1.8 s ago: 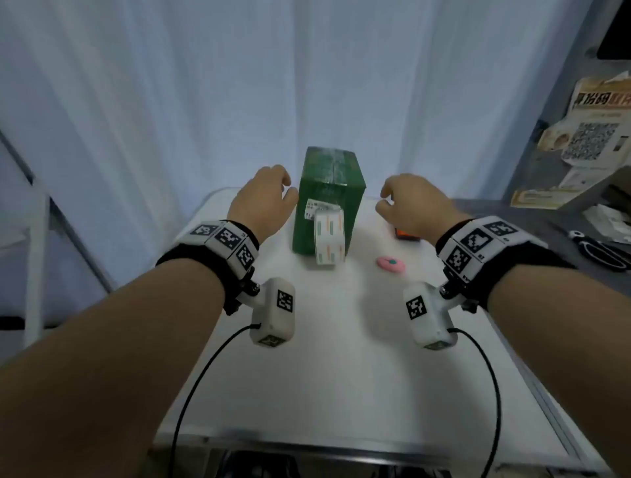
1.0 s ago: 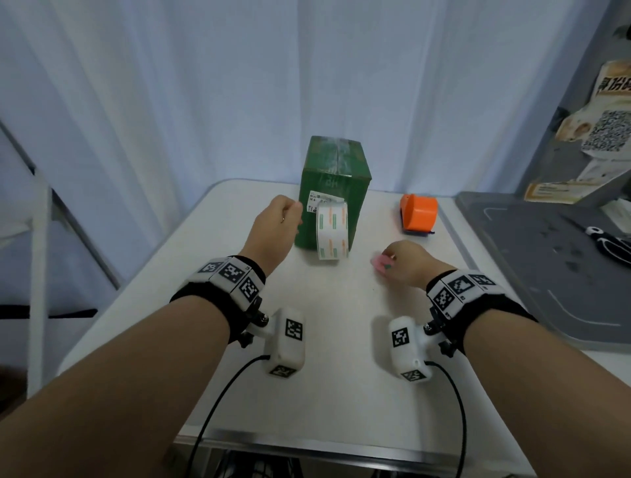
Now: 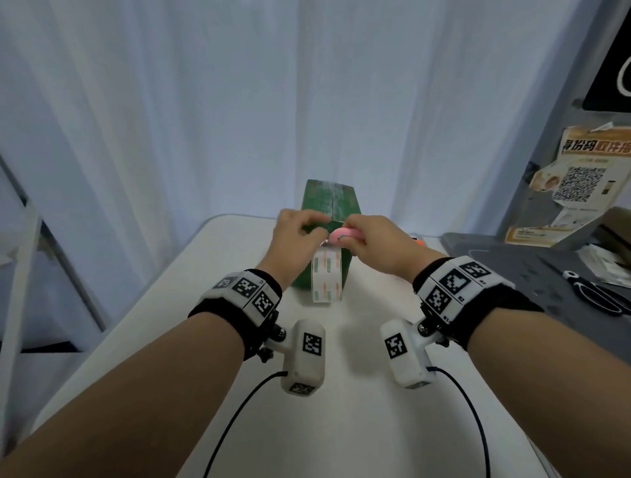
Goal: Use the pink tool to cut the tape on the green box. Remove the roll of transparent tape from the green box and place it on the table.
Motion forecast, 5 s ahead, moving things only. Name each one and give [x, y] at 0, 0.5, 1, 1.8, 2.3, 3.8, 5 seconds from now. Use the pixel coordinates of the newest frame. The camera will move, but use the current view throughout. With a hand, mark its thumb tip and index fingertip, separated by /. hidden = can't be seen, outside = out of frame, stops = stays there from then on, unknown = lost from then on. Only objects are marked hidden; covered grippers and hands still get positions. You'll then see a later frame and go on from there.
roll of transparent tape: [327, 274] [325, 276] [329, 274] [320, 275] [320, 276] [301, 286] [386, 300]
small pink cutter: [344, 235] [340, 236] [330, 232] [333, 238] [335, 240] [317, 245] [423, 316]
left hand: [326, 228]/[330, 219] [334, 233]/[332, 229] [322, 244]/[317, 237] [315, 241]/[315, 253] [315, 240]/[315, 243] [303, 247]/[296, 246] [378, 305]/[383, 299]
right hand: [336, 236]/[351, 244] [340, 237]/[337, 241] [331, 229]/[338, 236] [330, 236]/[342, 245] [332, 237]/[342, 245] [318, 243]/[325, 248] [415, 309]/[433, 327]

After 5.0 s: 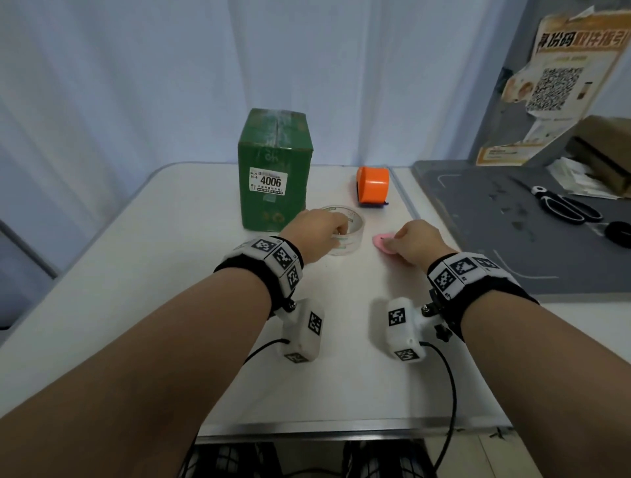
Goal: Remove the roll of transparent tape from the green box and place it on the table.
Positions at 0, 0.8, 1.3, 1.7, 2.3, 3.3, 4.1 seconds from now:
green cardboard box: [275, 169] [272, 169] [266, 176] [268, 177] [267, 175] [265, 175] [230, 160]
roll of transparent tape: [343, 230] [319, 227] [319, 227] [319, 227] [319, 227] [319, 227] hidden
left hand: [337, 236]/[343, 230] [239, 147]/[234, 122] [258, 155]/[249, 134] [267, 176]/[252, 138] [265, 160]/[252, 142] [262, 178]/[250, 143] [237, 164]/[214, 130]
right hand: [378, 238]/[397, 254] [279, 138]/[284, 124] [264, 150]/[269, 138] [268, 170]/[275, 143] [263, 163]/[275, 143] [267, 180]/[276, 144] [260, 166]/[244, 127]

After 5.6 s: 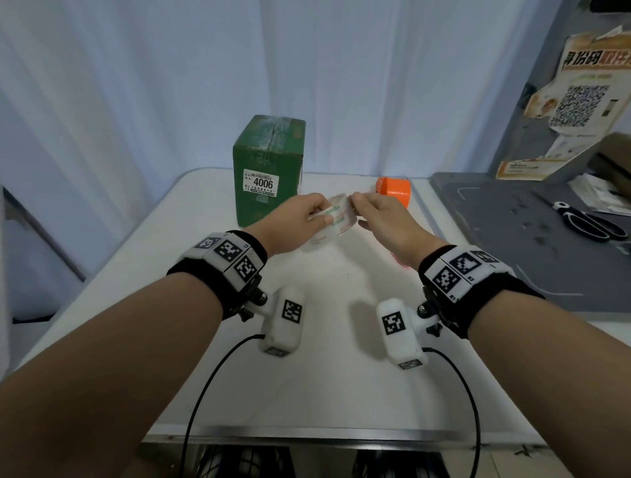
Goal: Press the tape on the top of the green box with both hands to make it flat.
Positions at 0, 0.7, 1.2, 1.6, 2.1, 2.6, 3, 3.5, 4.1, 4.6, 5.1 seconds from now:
roll of transparent tape: [333, 219] [327, 221] [324, 215] [318, 209] [315, 226] [321, 216] [322, 215] [314, 230] [319, 226] [323, 212] [318, 204]
left hand: [332, 213]/[332, 216] [338, 212]/[330, 215] [327, 203]/[319, 206] [322, 194]/[311, 202] [324, 205]/[317, 194] [324, 194]/[324, 186] [325, 192]/[336, 184] [325, 188]/[325, 191] [326, 194]/[333, 179] [334, 192]/[320, 196] [329, 180]/[322, 184]
right hand: [354, 193]/[341, 207] [345, 205]/[347, 213] [354, 196]/[351, 200] [353, 186]/[355, 193] [343, 185]/[353, 170] [337, 193]/[336, 178] [338, 194]/[342, 194] [341, 178]/[339, 160] [337, 193]/[337, 181] [342, 184]/[344, 179] [333, 189]/[336, 196]

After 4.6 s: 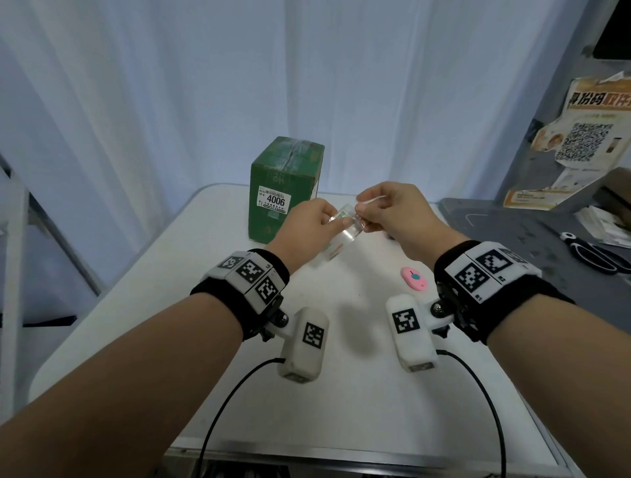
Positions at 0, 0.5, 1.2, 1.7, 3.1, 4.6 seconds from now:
roll of transparent tape: [340, 234] [336, 226] [353, 221] [355, 196] [342, 214] [342, 214]
small pink cutter: [414, 279] [414, 279] [414, 279] [414, 279] [414, 279] [370, 229]
left hand: [351, 215]/[337, 218] [347, 203]/[339, 207] [355, 218]/[357, 213] [351, 203]/[357, 201] [333, 229]/[336, 215] [340, 229]/[344, 218]
right hand: [359, 207]/[362, 203] [351, 213]/[353, 218] [372, 221]/[371, 230] [397, 199]/[403, 222] [375, 222]/[371, 210] [376, 227]/[377, 233]

